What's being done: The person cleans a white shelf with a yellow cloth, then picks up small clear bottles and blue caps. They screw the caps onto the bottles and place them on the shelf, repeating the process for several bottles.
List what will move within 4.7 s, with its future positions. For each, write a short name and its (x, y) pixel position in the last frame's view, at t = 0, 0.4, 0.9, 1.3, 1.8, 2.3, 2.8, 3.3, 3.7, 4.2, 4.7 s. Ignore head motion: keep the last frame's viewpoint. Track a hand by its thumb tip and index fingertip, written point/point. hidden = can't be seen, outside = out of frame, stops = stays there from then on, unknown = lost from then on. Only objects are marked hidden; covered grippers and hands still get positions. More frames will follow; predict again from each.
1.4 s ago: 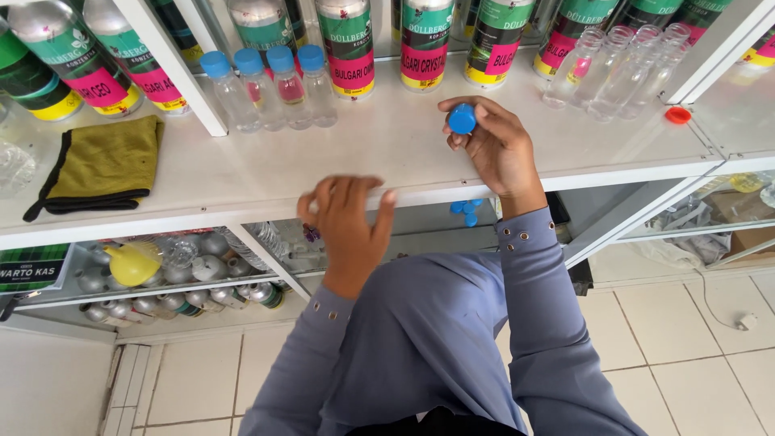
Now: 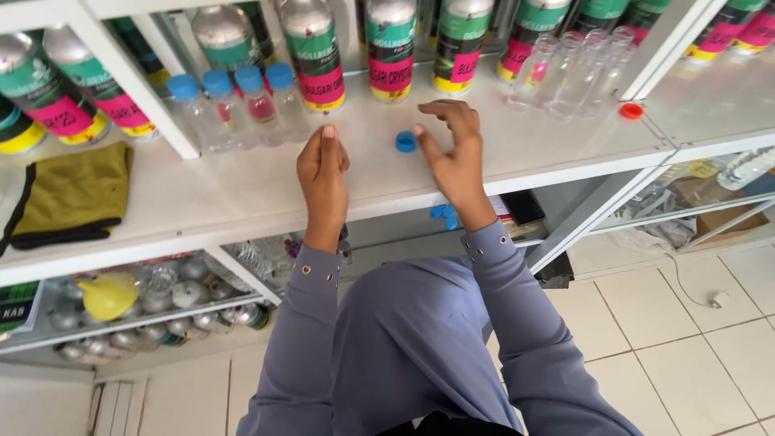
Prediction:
blue bottle cap: (406, 142) (406, 142) (406, 142) (406, 142) (406, 142) (406, 142) (406, 142) (433, 95) (395, 91) (383, 107) (383, 111)
small clear bottle: hidden hidden hidden (589, 91) (520, 118) (387, 106) (369, 134) (372, 135) (378, 140) (372, 142) (374, 144)
left hand: (334, 134)/(336, 162) (373, 146)/(348, 115) (360, 138)/(352, 133) (358, 139)/(351, 137) (355, 135)/(352, 138) (357, 137)/(353, 141) (387, 162)/(363, 131) (391, 164)/(364, 134) (399, 170)/(370, 134) (398, 167)/(379, 145) (396, 168)/(377, 150)
right hand: (421, 130)/(427, 109) (592, 84)/(637, 52) (564, 99)/(603, 63) (567, 102)/(633, 70) (515, 112)/(547, 86) (387, 107)/(400, 73) (387, 142)/(390, 87) (419, 110)/(414, 84) (389, 95)/(405, 79) (374, 113)/(368, 91) (398, 108)/(379, 104)

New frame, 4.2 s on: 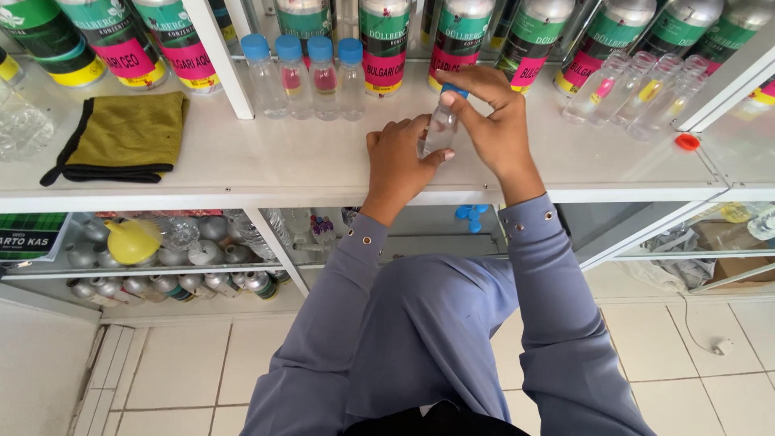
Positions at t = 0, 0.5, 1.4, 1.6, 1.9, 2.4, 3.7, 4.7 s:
blue bottle cap: (454, 92) (452, 96) (455, 101) (455, 98) (437, 83) (387, 50) stops
small clear bottle: (441, 126) (441, 128) (442, 131) (443, 129) (428, 113) (382, 87) stops
yellow cloth with black trim: (125, 138) (125, 138) (125, 138) (125, 138) (125, 138) (125, 138) (238, 159) (478, 136)
left hand: (452, 156)/(436, 131) (450, 157)/(433, 136) (445, 158)/(433, 124) (448, 156)/(432, 126) (428, 149)/(408, 112) (292, 185)/(271, 189) (275, 195)/(259, 146) (518, 161)/(499, 115)
right hand: (445, 97)/(443, 74) (469, 95)/(450, 88) (474, 98)/(457, 97) (459, 103)/(442, 88) (427, 137)/(434, 108) (378, 101)/(389, 77) (561, 105)/(541, 105) (676, 239)/(643, 230)

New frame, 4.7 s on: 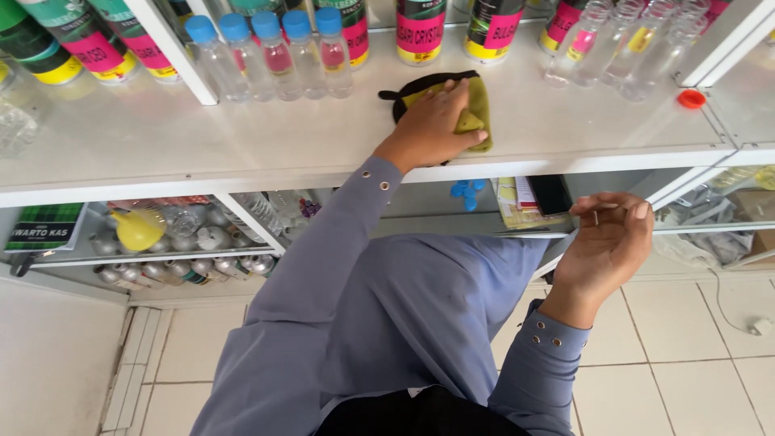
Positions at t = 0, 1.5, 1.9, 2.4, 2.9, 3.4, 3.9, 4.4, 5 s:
yellow cloth with black trim: (446, 114) (593, 135) (578, 172) (299, 158) (517, 154) (477, 176) (473, 171) stops
left hand: (487, 136)/(467, 90) (612, 180)/(632, 124) (584, 215)/(615, 163) (344, 188)/(330, 137) (541, 187)/(549, 135) (492, 154)/(487, 126) (500, 156)/(489, 131) (499, 155)/(489, 131) (493, 154)/(486, 131)
right hand: (645, 210)/(613, 203) (566, 279)/(553, 280) (562, 283)/(548, 286) (561, 248)/(561, 241) (557, 176)/(596, 145) (542, 201)/(583, 136) (573, 219)/(563, 185) (581, 227)/(526, 215) (585, 236)/(512, 248)

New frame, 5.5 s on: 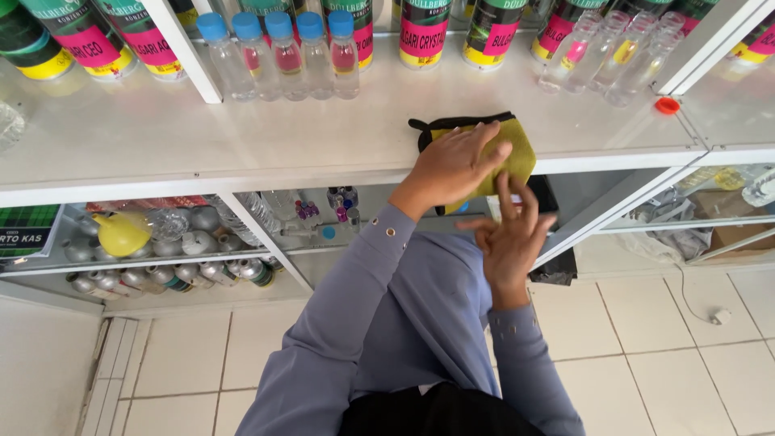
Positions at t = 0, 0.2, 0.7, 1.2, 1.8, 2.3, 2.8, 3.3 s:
yellow cloth with black trim: (480, 157) (487, 138) (483, 118) (598, 153) (271, 179) (85, 142) (81, 134) hidden
left hand: (503, 155)/(498, 129) (513, 152)/(511, 119) (512, 144)/(507, 105) (604, 185)/(634, 148) (302, 194)/(289, 153) (116, 121)/(70, 108) (112, 110)/(67, 101) (131, 205)/(106, 199)
right hand: (557, 219)/(512, 183) (496, 250)/(454, 242) (429, 286)/(432, 270) (423, 313)/(441, 284) (412, 293)/(422, 275) (414, 294)/(424, 276) (414, 287)/(421, 269) (422, 277)/(425, 260)

